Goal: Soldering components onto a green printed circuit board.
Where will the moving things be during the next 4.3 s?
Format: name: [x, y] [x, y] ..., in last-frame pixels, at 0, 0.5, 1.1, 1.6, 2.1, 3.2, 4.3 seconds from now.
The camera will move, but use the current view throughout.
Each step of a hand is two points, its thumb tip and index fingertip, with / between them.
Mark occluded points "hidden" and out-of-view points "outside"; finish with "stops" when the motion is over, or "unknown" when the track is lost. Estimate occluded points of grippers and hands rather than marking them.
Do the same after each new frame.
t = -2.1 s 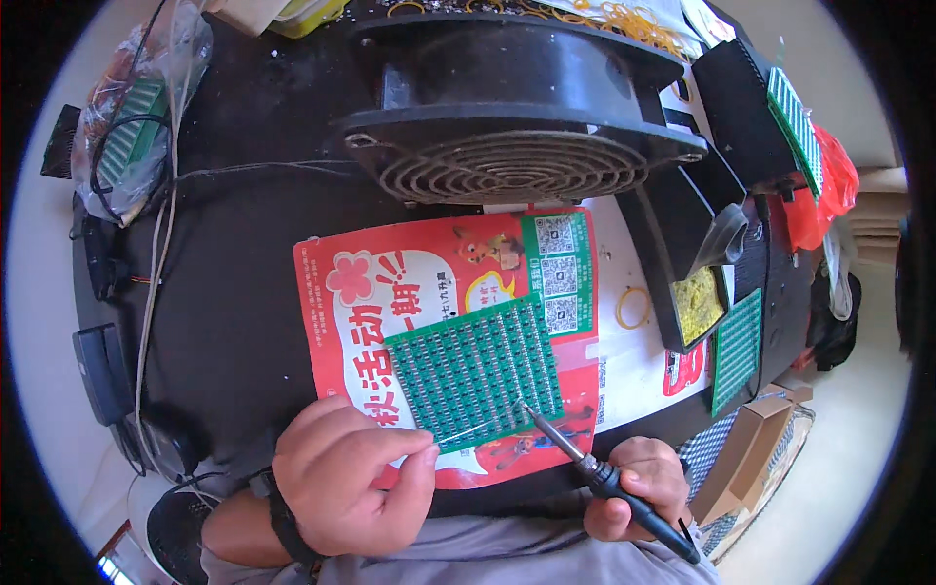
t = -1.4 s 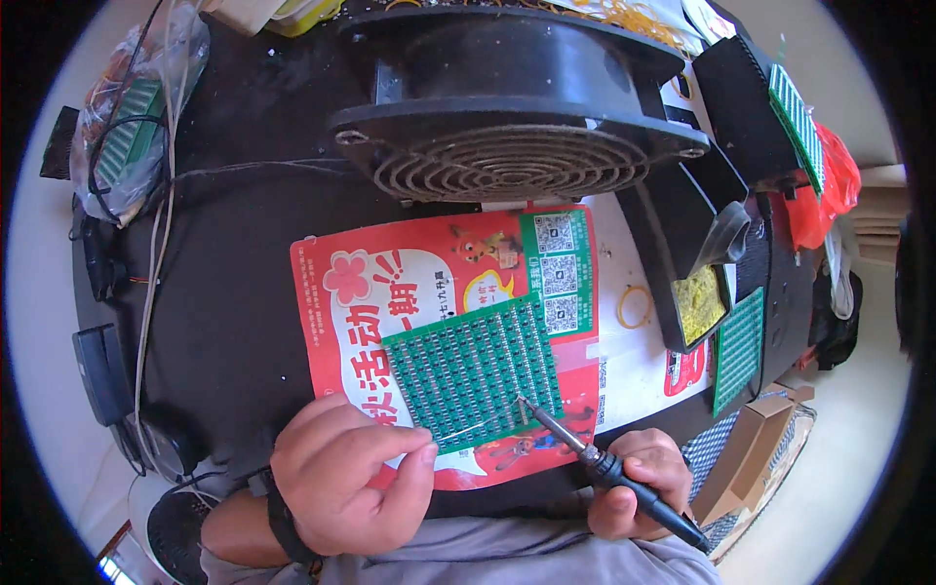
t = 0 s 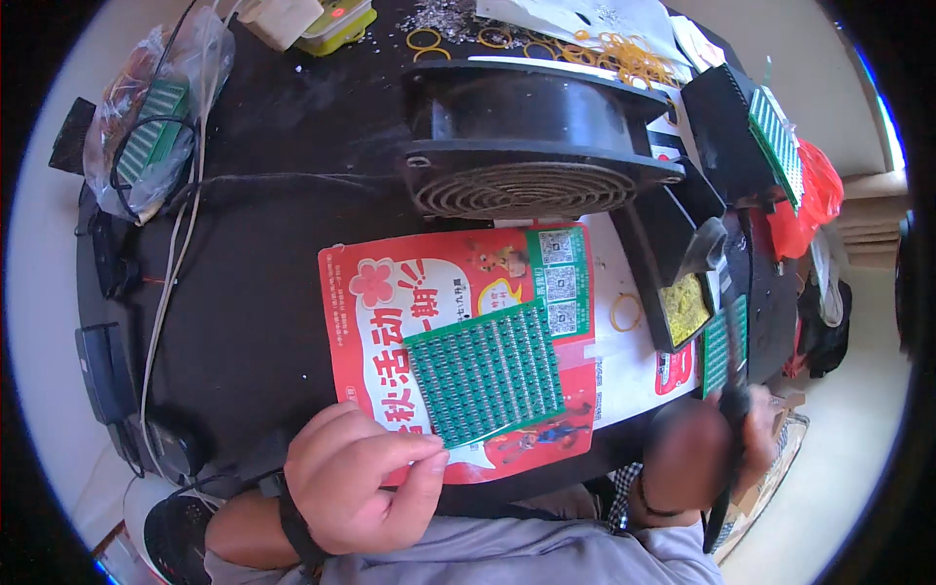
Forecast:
black-handled soldering iron: [734, 404] [598, 467] [586, 474] stops
thin silver solder wire: [483, 437] [477, 432] [493, 420] [495, 421] [499, 418] [507, 423] [509, 428]
left hand: [432, 451]/[429, 445] [439, 444]/[433, 442] [440, 444]/[444, 439] [445, 449]/[452, 444] [449, 445]/[457, 441] [457, 449]/[469, 442] [475, 448]/[472, 428]
right hand: [708, 427]/[755, 412] [582, 488]/[623, 464] [570, 495]/[599, 479] stops

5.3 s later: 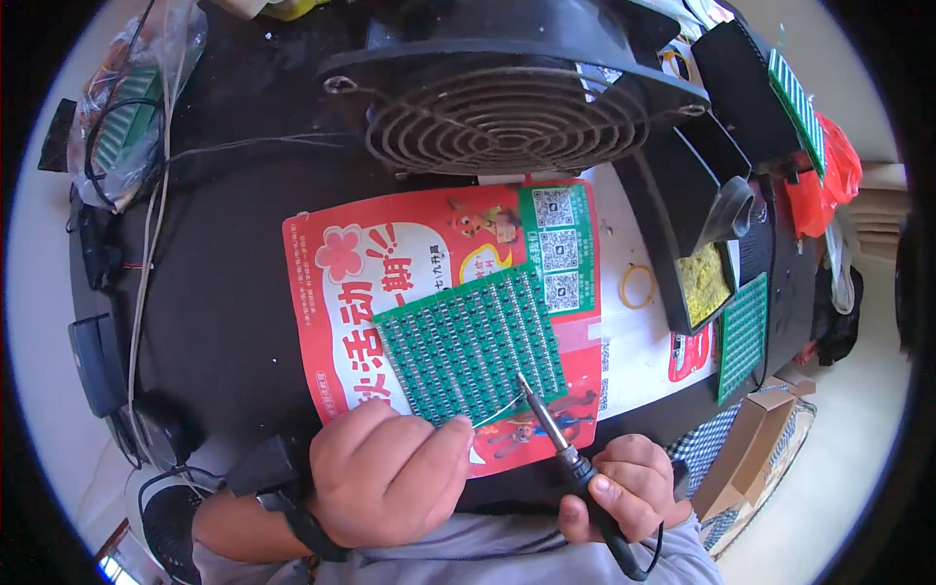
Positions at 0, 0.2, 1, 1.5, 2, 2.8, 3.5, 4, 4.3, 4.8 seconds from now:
black-handled soldering iron: [579, 469] [584, 473] [585, 483] [587, 488] [585, 486] [587, 488] [591, 492] [594, 494] [615, 485] [619, 482]
right hand: [561, 494]/[596, 485] [564, 494]/[598, 484] [570, 504]/[597, 498] [572, 508]/[599, 502] [572, 507]/[599, 503] [574, 506]/[601, 503] [587, 513]/[611, 504] [585, 511]/[613, 504] [621, 509]/[639, 485] [631, 505]/[648, 478]

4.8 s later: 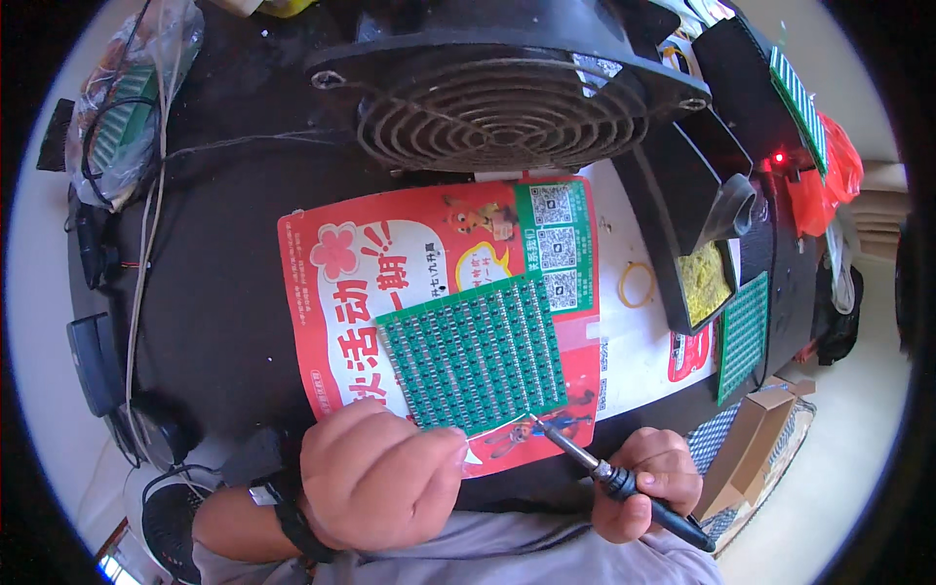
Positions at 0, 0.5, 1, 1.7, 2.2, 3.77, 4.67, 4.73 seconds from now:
black-handled soldering iron: [617, 481] [613, 481] [611, 481] [627, 478] [620, 467] [633, 472] [754, 349] [782, 357]
thin silver solder wire: [499, 429] [499, 426] [500, 427] [509, 425] [506, 416] [506, 422] [300, 428] [298, 431]
left hand: [446, 441]/[451, 439] [445, 441]/[454, 440] [453, 446]/[458, 443] [451, 450]/[471, 432] [452, 446]/[471, 425] [450, 445]/[464, 434] [239, 404]/[243, 391] [247, 413]/[246, 399]
right hand: [630, 504]/[647, 477] [623, 502]/[642, 477] [624, 503]/[641, 476] [645, 495]/[656, 470] [640, 485]/[651, 460] [659, 486]/[665, 465] [745, 344]/[789, 321] [750, 357]/[789, 339]

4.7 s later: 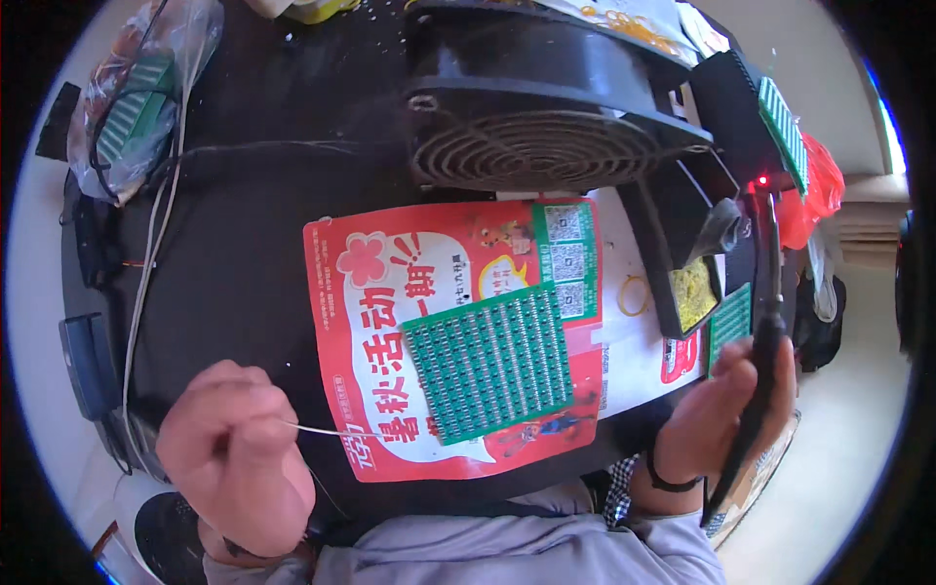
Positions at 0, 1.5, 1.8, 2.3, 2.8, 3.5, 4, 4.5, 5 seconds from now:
black-handled soldering iron: [763, 358] [622, 461] [633, 458] [640, 458] [645, 450] [666, 452] [596, 419] [586, 412] [576, 416]
thin silver solder wire: [333, 431] [497, 414] [479, 412] [429, 379] [120, 398] [440, 382] [454, 386] [458, 378] [464, 372]
left hand: [282, 415]/[280, 401] [447, 431]/[454, 427] [413, 429]/[406, 413] [329, 390]/[312, 378] [54, 391]/[67, 380] [387, 401]/[384, 393] [405, 419]/[399, 410] [399, 417]/[399, 405] [411, 409]/[409, 397]
right hand: [735, 359]/[770, 343] [633, 471]/[651, 447] [658, 475]/[661, 443] [663, 478]/[669, 442] [662, 486]/[678, 446] [653, 482]/[689, 444] [600, 457]/[627, 413] [588, 453]/[618, 405] [565, 448]/[595, 412]

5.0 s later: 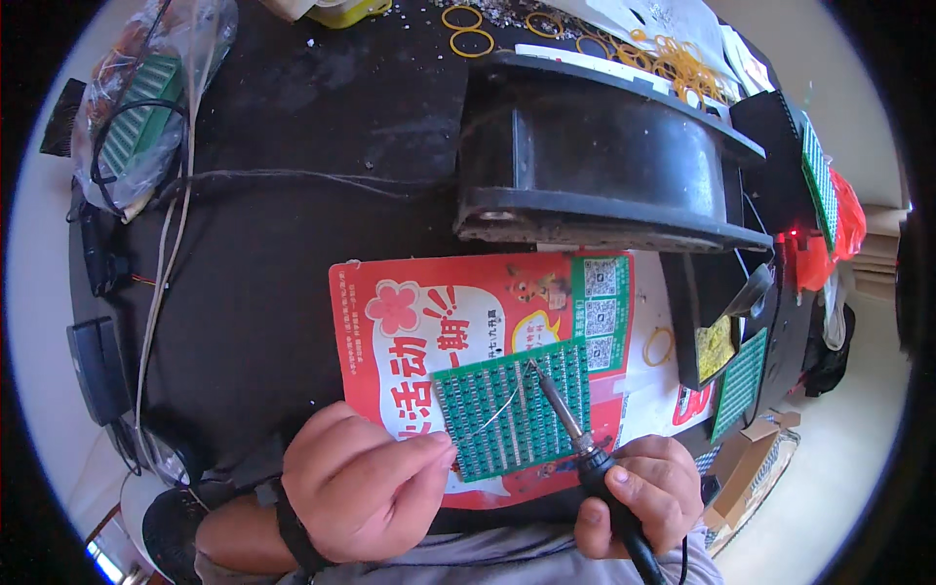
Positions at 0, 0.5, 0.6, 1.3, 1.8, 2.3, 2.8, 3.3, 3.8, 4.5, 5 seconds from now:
black-handled soldering iron: [597, 468] [591, 475] [594, 479] [589, 481] [587, 483] [588, 477] [585, 483] [585, 484] [583, 487] [583, 488] [586, 497]
thin silver solder wire: [493, 418] [494, 428] [497, 431] [505, 419] [507, 423] [510, 409] [506, 417] [496, 421] [504, 423] [495, 435] [507, 445]
left hand: [439, 449]/[441, 445] [443, 458]/[448, 451] [447, 459]/[450, 452] [450, 453]/[456, 445] [449, 456]/[458, 449] [451, 451]/[460, 442] [442, 452]/[457, 443] [440, 460]/[449, 449] [446, 456]/[458, 448] [435, 459]/[441, 450] [445, 471]/[451, 469]
right hand: [583, 494]/[615, 469] [574, 499]/[606, 479] [575, 502]/[609, 481] [572, 505]/[608, 479] [574, 508]/[612, 488] [576, 508]/[617, 483] [572, 512]/[612, 488] [573, 514]/[610, 497] [570, 507]/[606, 496] [572, 517]/[607, 502] [575, 520]/[609, 508]

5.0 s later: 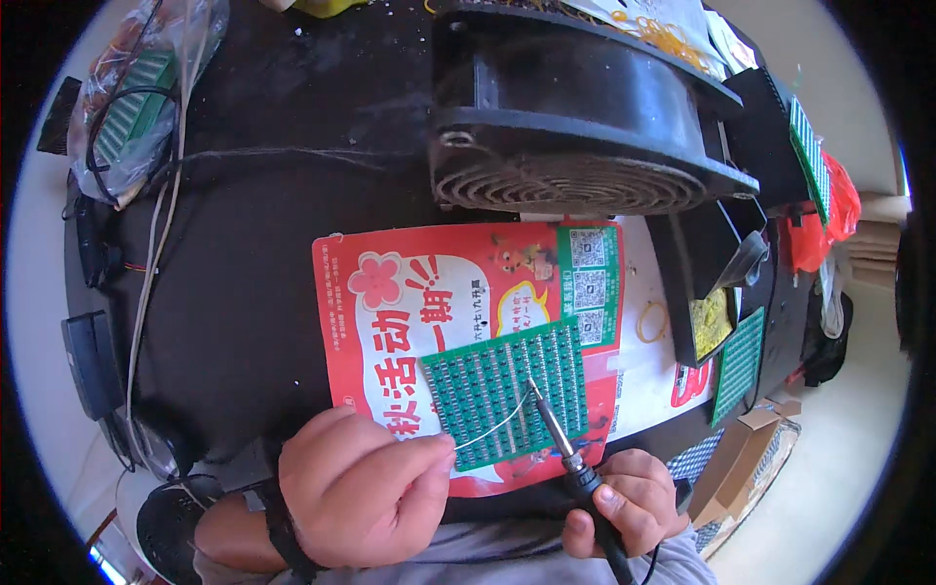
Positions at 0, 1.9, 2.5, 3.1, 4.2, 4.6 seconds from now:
black-handled soldering iron: [584, 483] [582, 487] [582, 489] [585, 498] [583, 501] [599, 500]
thin silver solder wire: [497, 426] [507, 421] [511, 421] [518, 427] [516, 429] [510, 428]
left hand: [433, 455]/[437, 450] [450, 452]/[464, 447] [457, 455]/[470, 443] [457, 460]/[482, 443] [460, 461]/[485, 442] [479, 465]/[476, 432]
right hand: [572, 509]/[608, 494] [568, 512]/[598, 500] [571, 515]/[597, 504] [573, 522]/[604, 510] [573, 525]/[602, 513] [598, 531]/[625, 508]

